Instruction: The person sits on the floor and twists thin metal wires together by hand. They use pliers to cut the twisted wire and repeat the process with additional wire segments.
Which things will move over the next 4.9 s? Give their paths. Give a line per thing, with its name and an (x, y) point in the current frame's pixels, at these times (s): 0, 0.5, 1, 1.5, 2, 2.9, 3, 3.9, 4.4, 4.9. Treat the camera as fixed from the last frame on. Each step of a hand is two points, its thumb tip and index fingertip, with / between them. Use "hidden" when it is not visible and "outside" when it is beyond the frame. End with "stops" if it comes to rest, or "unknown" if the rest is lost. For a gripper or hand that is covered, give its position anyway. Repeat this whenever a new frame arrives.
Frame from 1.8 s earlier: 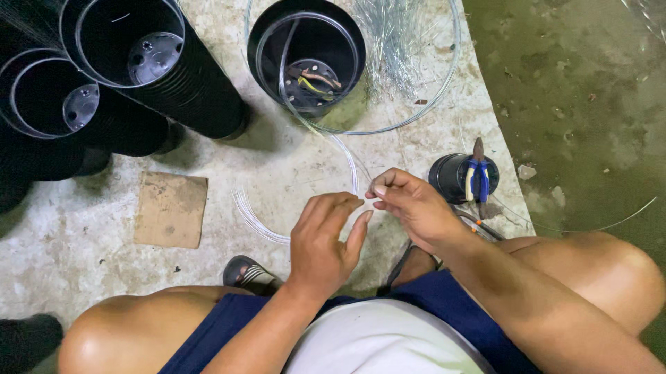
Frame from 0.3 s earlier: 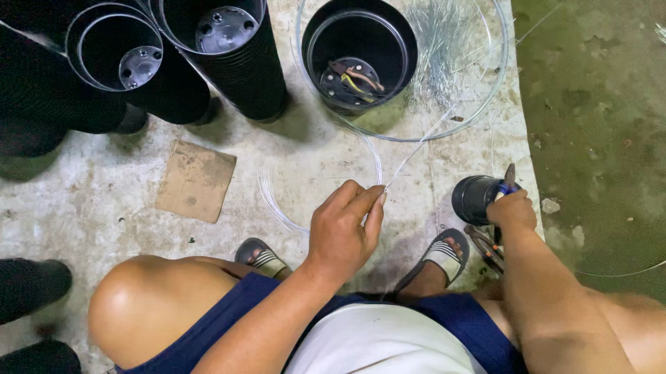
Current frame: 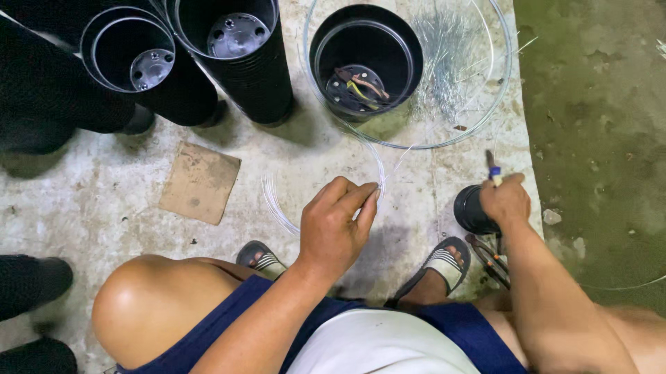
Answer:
pliers with blue and cream handles: (495, 177) (406, 206) (403, 212) (404, 215) (404, 215) (406, 221) (405, 221) (407, 224) (410, 222) (405, 216)
thin twisted wire with loop: (399, 162) (390, 155) (388, 156) (388, 159) (392, 158) (399, 162) (401, 162) (408, 164) (418, 159) (410, 159)
left hand: (375, 199)/(375, 186) (363, 194)/(362, 184) (364, 195)/(364, 186) (366, 198)/(365, 188) (366, 194)/(365, 190) (364, 192)/(375, 202) (363, 192)/(374, 202) (362, 199)/(373, 206) (372, 197)/(379, 201) (366, 194)/(363, 177)
right hand: (488, 181)/(513, 180) (400, 225)/(400, 221) (399, 229)/(401, 218) (399, 229)/(404, 225) (394, 233)/(386, 221) (394, 233)/(393, 227) (393, 235)/(390, 227) (393, 236)/(391, 228) (397, 231)/(398, 221) (397, 229)/(395, 215)

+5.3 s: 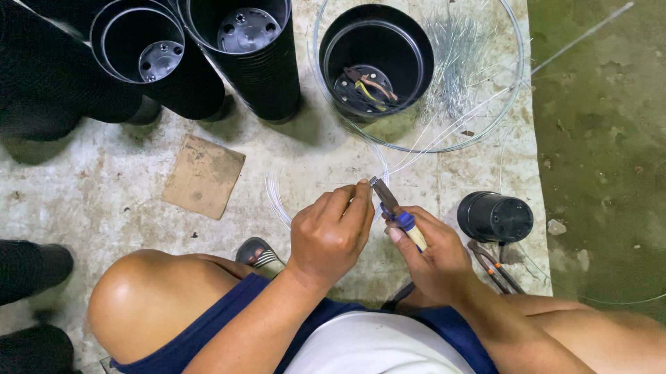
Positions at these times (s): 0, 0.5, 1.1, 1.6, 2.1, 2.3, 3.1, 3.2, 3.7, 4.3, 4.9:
pliers with blue and cream handles: (403, 218) (402, 220) (406, 213) (455, 174) (481, 168) (499, 177) (508, 205) (509, 216) stops
thin twisted wire with loop: (413, 157) (408, 157) (400, 148) (384, 141) (389, 146) (373, 150) (376, 148) (379, 150) (382, 161) (359, 162) (322, 160)
left hand: (366, 197)/(364, 181) (367, 199)/(363, 182) (365, 193)/(364, 182) (369, 189)/(377, 177) (377, 195)/(387, 184) (380, 195)/(390, 196) (389, 199)/(393, 197) (389, 199)/(393, 196) (391, 204)/(396, 205) (382, 191)/(390, 192) (294, 132)/(309, 130)
right hand: (393, 234)/(390, 219) (393, 233)/(395, 224) (397, 228)/(397, 213) (442, 190)/(446, 188) (471, 178)/(480, 183) (490, 182)/(513, 181) (491, 202)/(524, 197) (470, 180)/(478, 176) (408, 215)/(402, 228) (407, 219)/(402, 233) (396, 234)/(402, 240)

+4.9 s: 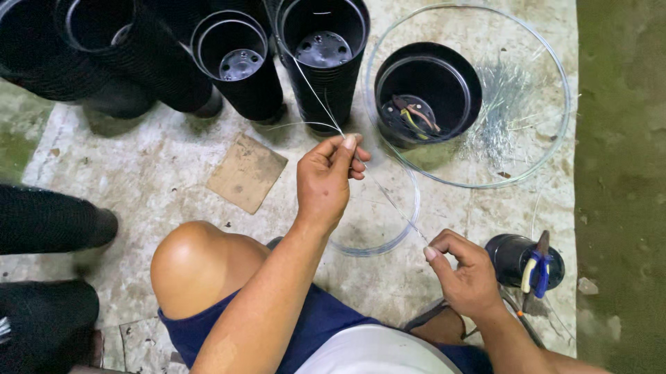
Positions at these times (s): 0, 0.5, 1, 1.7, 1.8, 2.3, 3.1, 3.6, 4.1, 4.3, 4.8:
thin twisted wire with loop: (369, 171) (364, 179) (361, 183) (366, 177) (362, 178) (361, 180) (365, 181) (458, 140) (509, 126) hidden hidden
left hand: (351, 141)/(363, 142) (299, 113)/(310, 107) (280, 110)/(289, 108) (303, 118)/(309, 119) (302, 118)/(309, 119) (298, 113)/(305, 116) (311, 114)/(314, 118) (326, 121)/(293, 92) (344, 139)/(319, 105) (350, 144)/(320, 105) (366, 149)/(338, 110)
right hand: (428, 253)/(433, 259) (437, 252)/(444, 254) (443, 253)/(450, 258) (431, 235)/(430, 224) (429, 234)/(427, 228) (422, 241)/(420, 237) (420, 244)/(419, 235) (463, 206)/(458, 201) (522, 139)/(510, 142) (490, 159)/(491, 170) (400, 234)/(406, 246)

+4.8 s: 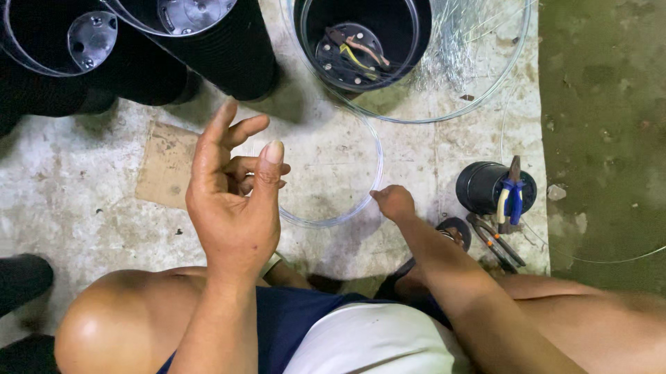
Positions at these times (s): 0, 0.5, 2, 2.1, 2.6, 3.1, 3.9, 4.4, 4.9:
thin silver wire strand: hidden (379, 184) (377, 180) (378, 179) (451, 192) (348, 220) (321, 255) (334, 168) (389, 184)
left hand: (278, 150)/(228, 102) (296, 163)/(269, 120) (340, 201)/(334, 173) (340, 202)/(332, 173) (340, 180)/(324, 167) (275, 150)/(276, 127) (307, 156)/(318, 143) (330, 166)/(338, 156) (370, 200)/(375, 189)
right hand: (372, 193)/(381, 203) (375, 188)/(377, 197) (393, 175)/(392, 178) (400, 177)/(397, 176) (458, 188)/(460, 177) (450, 194)/(453, 179) (373, 232)/(359, 221) (357, 258)/(347, 252) (402, 187)/(410, 168)

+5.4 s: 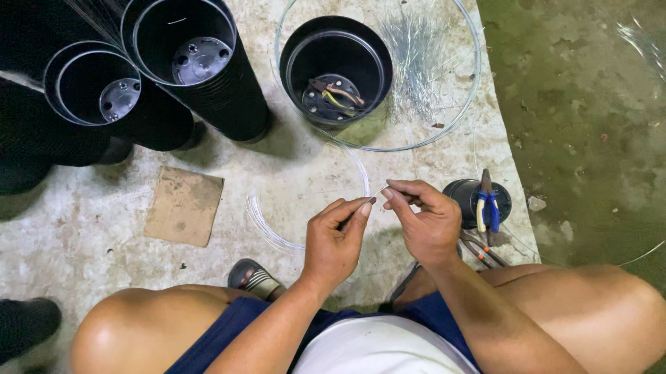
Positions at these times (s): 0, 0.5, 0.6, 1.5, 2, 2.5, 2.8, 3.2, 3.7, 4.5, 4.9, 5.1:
thin silver wire strand: (379, 195) (376, 201) (375, 201) (345, 233) (325, 234) (324, 231) (325, 234) (325, 232) (327, 229) (328, 178) (330, 193) (327, 190)
left hand: (368, 209)/(372, 200) (370, 212)/(379, 209) (368, 211)/(377, 208) (315, 184)/(330, 185) (278, 189)/(296, 190) (283, 188)/(299, 189) (248, 203)/(262, 194) (227, 211)/(246, 217) (225, 210)/(243, 214) (372, 218)/(369, 205) (377, 221)/(375, 213) (378, 221)/(380, 217)
right hand: (387, 194)/(389, 184) (384, 197)/(385, 185) (382, 198)/(383, 183) (366, 242)/(366, 238) (384, 253)/(382, 244) (381, 246)/(378, 240) (400, 241)/(403, 235) (414, 238)/(420, 233) (411, 236)/(417, 232) (391, 210)/(393, 210) (384, 222)/(383, 223) (386, 227)/(385, 228)

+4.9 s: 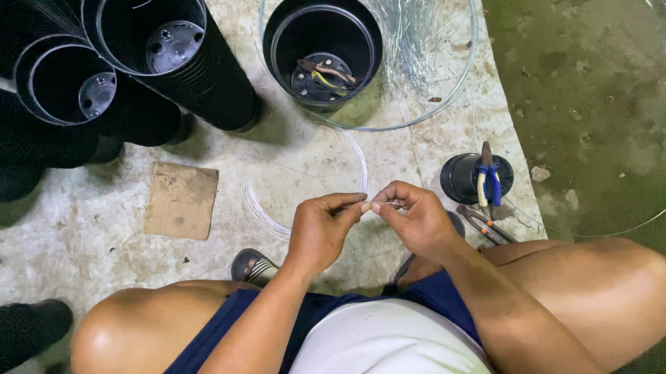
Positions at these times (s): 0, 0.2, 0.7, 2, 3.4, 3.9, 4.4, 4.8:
thin silver wire strand: (317, 181) (314, 178) (315, 173) (346, 176) (351, 164) (337, 168) (330, 171) (341, 162)
left hand: (366, 207)/(364, 199) (367, 207)/(370, 203) (367, 208)/(368, 205) (372, 217)/(365, 235) (372, 221)/(369, 236) (373, 224)/(373, 219) (373, 225)/(373, 219) (375, 225)/(372, 240)
right hand: (375, 207)/(375, 208) (378, 212)/(377, 214) (383, 211)/(377, 210) (383, 237)/(381, 224) (388, 241)/(380, 224) (393, 215)/(389, 217) (393, 216)/(388, 218) (382, 230)/(385, 224)

